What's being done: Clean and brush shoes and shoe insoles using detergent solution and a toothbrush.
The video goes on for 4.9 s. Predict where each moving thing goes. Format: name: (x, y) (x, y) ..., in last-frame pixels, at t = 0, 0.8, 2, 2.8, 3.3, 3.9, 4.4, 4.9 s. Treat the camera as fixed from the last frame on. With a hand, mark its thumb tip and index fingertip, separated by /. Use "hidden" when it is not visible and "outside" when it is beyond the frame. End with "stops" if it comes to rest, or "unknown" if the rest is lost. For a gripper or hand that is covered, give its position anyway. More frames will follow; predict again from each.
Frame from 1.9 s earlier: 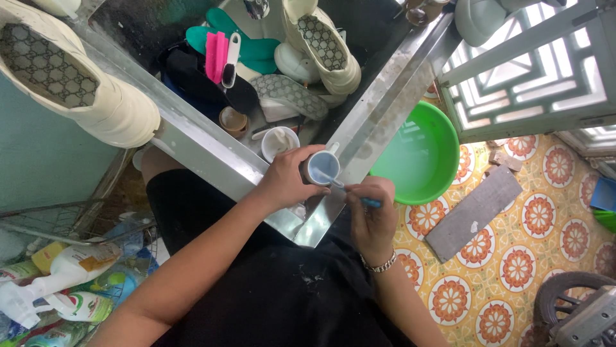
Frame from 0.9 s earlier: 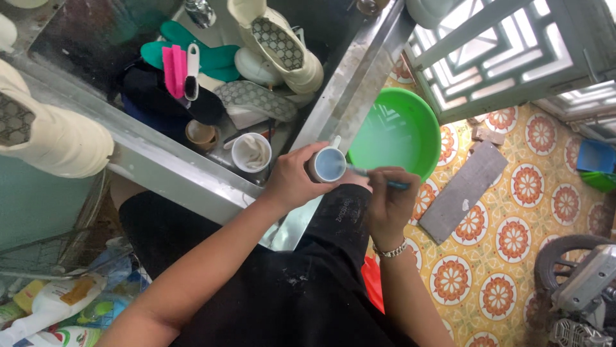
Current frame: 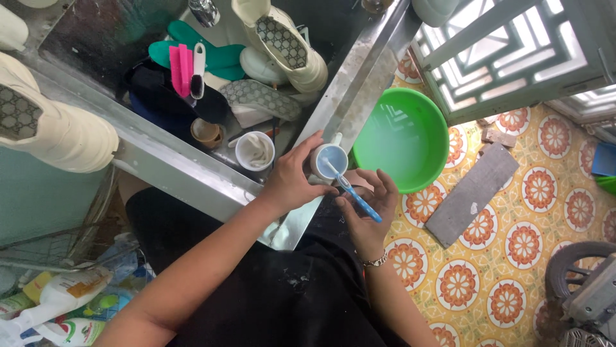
small white mug of blue paste: (329, 162) (318, 151) stops
cream Gucci sneaker with cartoon print: (43, 120) (4, 84) (248, 135) (233, 131) (227, 100) (255, 72) (239, 111) (243, 112)
left hand: (337, 193)/(320, 129) (80, 117)/outside (132, 226)/(106, 200) (173, 176)/(212, 155) (174, 161)/(185, 120) (207, 123)/(229, 95) (201, 153)/(226, 129) (205, 151)/(229, 130)
right hand: (339, 201)/(379, 170) (345, 208)/(362, 187) (234, 171)/(236, 132) (215, 170)/(256, 164) (241, 231)/(272, 187) (265, 194)/(304, 149) (251, 211)/(269, 165) (241, 221)/(255, 173)

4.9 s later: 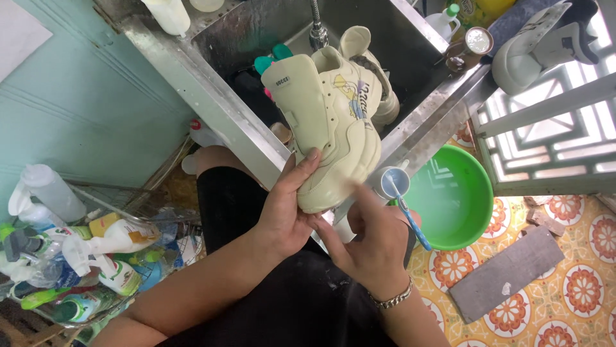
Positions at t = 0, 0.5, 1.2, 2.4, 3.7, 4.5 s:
blue and white toothbrush: (408, 214) (408, 214) (408, 214) (408, 214) (431, 223) (398, 227)
cream Gucci sneaker with cartoon print: (332, 130) (330, 123) (321, 120) (315, 149) (345, 153) (351, 149)
left hand: (311, 151)/(328, 140) (314, 146)/(326, 136) (306, 147)/(313, 126) (308, 170)/(307, 155) (338, 172)/(334, 160) (345, 171)/(343, 156)
right hand: (313, 219)/(344, 183) (311, 226)/(331, 179) (311, 216)/(343, 177) (386, 244)/(406, 247) (455, 236)/(449, 237) (418, 235)/(426, 236)

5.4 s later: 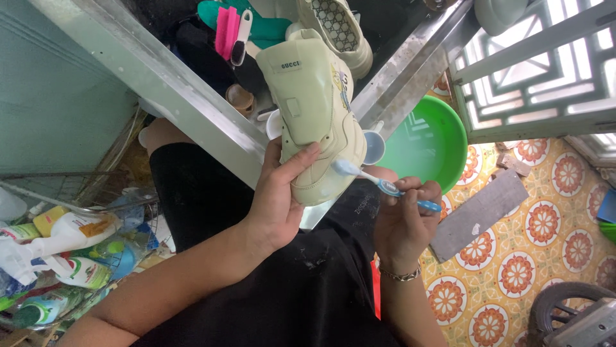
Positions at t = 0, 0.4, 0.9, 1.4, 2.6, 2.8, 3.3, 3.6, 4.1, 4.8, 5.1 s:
blue and white toothbrush: (387, 187) (386, 195) (369, 210) (388, 197) (373, 205) (391, 190) (386, 207) (390, 207) (421, 176) (420, 179) (417, 205)
cream Gucci sneaker with cartoon print: (316, 118) (313, 117) (312, 119) (305, 119) (318, 120) (316, 121) (320, 128) (323, 132) (304, 133) (309, 138) (313, 139)
left hand: (311, 147)/(307, 129) (308, 150)/(303, 131) (310, 148)/(300, 134) (306, 144)/(301, 132) (297, 161)/(305, 133) (296, 166)/(305, 133) (286, 175)/(304, 139) (285, 182)/(302, 146) (273, 182)/(289, 146) (276, 187)/(286, 146) (278, 190)/(287, 146)
right hand: (410, 195)/(418, 196) (408, 203)/(417, 203) (401, 208)/(413, 206) (411, 200)/(419, 201) (409, 198)/(418, 199) (416, 197)/(424, 197) (424, 201)/(428, 203) (429, 202)/(432, 205) (434, 174)/(445, 183) (439, 180)/(441, 186) (447, 210)/(444, 213)

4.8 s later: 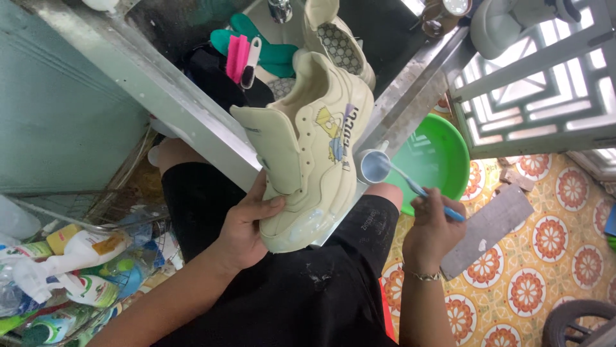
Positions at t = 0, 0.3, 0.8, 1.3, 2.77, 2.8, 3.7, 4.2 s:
blue and white toothbrush: (421, 191) (417, 217) (391, 216) (389, 227) (397, 191) (398, 192) (380, 221) (388, 208)
cream Gucci sneaker with cartoon print: (310, 154) (314, 155) (325, 159) (322, 160) (299, 142) (299, 142) (309, 140) (311, 143)
left hand: (279, 203)/(288, 162) (281, 206)/(289, 162) (286, 219)/(298, 171) (287, 221)/(296, 170) (286, 184)/(295, 152) (286, 184)/(296, 152) (297, 181)/(307, 151) (300, 185)/(306, 151)
right hand: (439, 193)/(441, 198) (448, 222)/(445, 226) (417, 231)/(430, 236) (410, 248)/(429, 257) (396, 188)/(406, 196) (399, 188)/(409, 197) (411, 215)/(422, 215) (416, 213)/(427, 216)

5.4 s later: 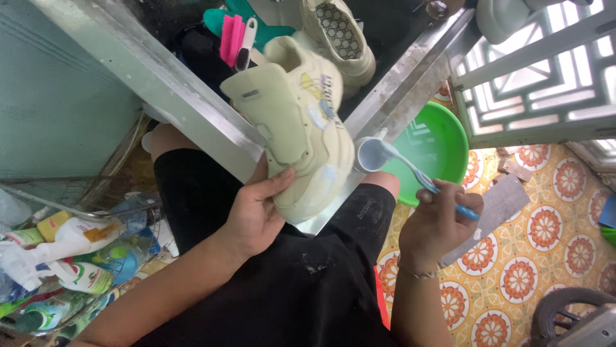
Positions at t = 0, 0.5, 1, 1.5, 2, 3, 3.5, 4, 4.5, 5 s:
small white mug of blue paste: (371, 154) (371, 154) (371, 154) (371, 154) (371, 154) (371, 154) (371, 154) (371, 154) (371, 154) (363, 171)
blue and white toothbrush: (426, 182) (405, 187) (426, 224) (395, 214) (366, 220) (380, 168) (387, 175) (394, 182) (407, 194) (393, 192)
cream Gucci sneaker with cartoon print: (300, 130) (301, 137) (314, 163) (313, 128) (307, 125) (39, 35) (35, 15) (59, 16) (95, 54) (95, 54)
left hand: (288, 173)/(295, 139) (286, 182)/(288, 144) (272, 218)/(292, 195) (298, 178)/(303, 136) (291, 169)/(297, 131) (85, 83)/(66, 55) (89, 56)/(59, 41) (101, 58)/(74, 42) (98, 112)/(42, 97) (368, 198)/(367, 146)
right hand: (445, 189)/(452, 195) (413, 185)/(425, 193) (463, 229)/(461, 229) (428, 219)/(431, 218) (402, 212)/(414, 214) (394, 175)/(394, 177) unknown

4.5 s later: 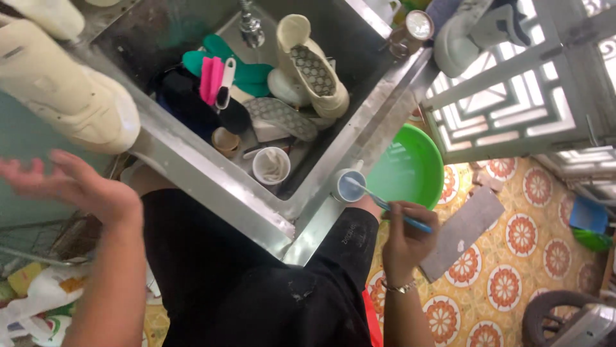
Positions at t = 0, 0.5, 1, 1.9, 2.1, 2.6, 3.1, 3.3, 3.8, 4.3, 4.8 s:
small white mug of blue paste: (349, 185) (346, 189) (341, 188) (341, 198) (336, 185) (354, 58) (354, 20) (356, 18) (351, 8) stops
blue and white toothbrush: (388, 206) (375, 207) (375, 207) (371, 209) (372, 201) (385, 74) (374, 40) (372, 39) (370, 25) stops
cream sneaker with patterned sole: (314, 70) (314, 70) (314, 70) (314, 70) (314, 70) (314, 70) (314, 70) (314, 70) (314, 70) (299, 74) (255, 131)
left hand: (84, 159)/(26, 150) (352, 214)/(346, 166) (349, 209)/(330, 167) (349, 219)/(330, 180) (346, 206)/(327, 167) (364, 75)/(340, 40) (357, 36)/outside (357, 37)/outside (331, 64)/(322, 8) (259, 175)/(255, 161) (233, 157)/(234, 146)
right hand: (398, 206)/(412, 209) (373, 199)/(383, 205) (374, 201)/(384, 204) (372, 202)/(382, 203) (365, 198)/(388, 182) (346, 148)/(385, 124) (346, 146)/(366, 129) (346, 145)/(363, 130) (347, 137)/(352, 128) (300, 107)/(306, 109) (270, 170)/(266, 161)

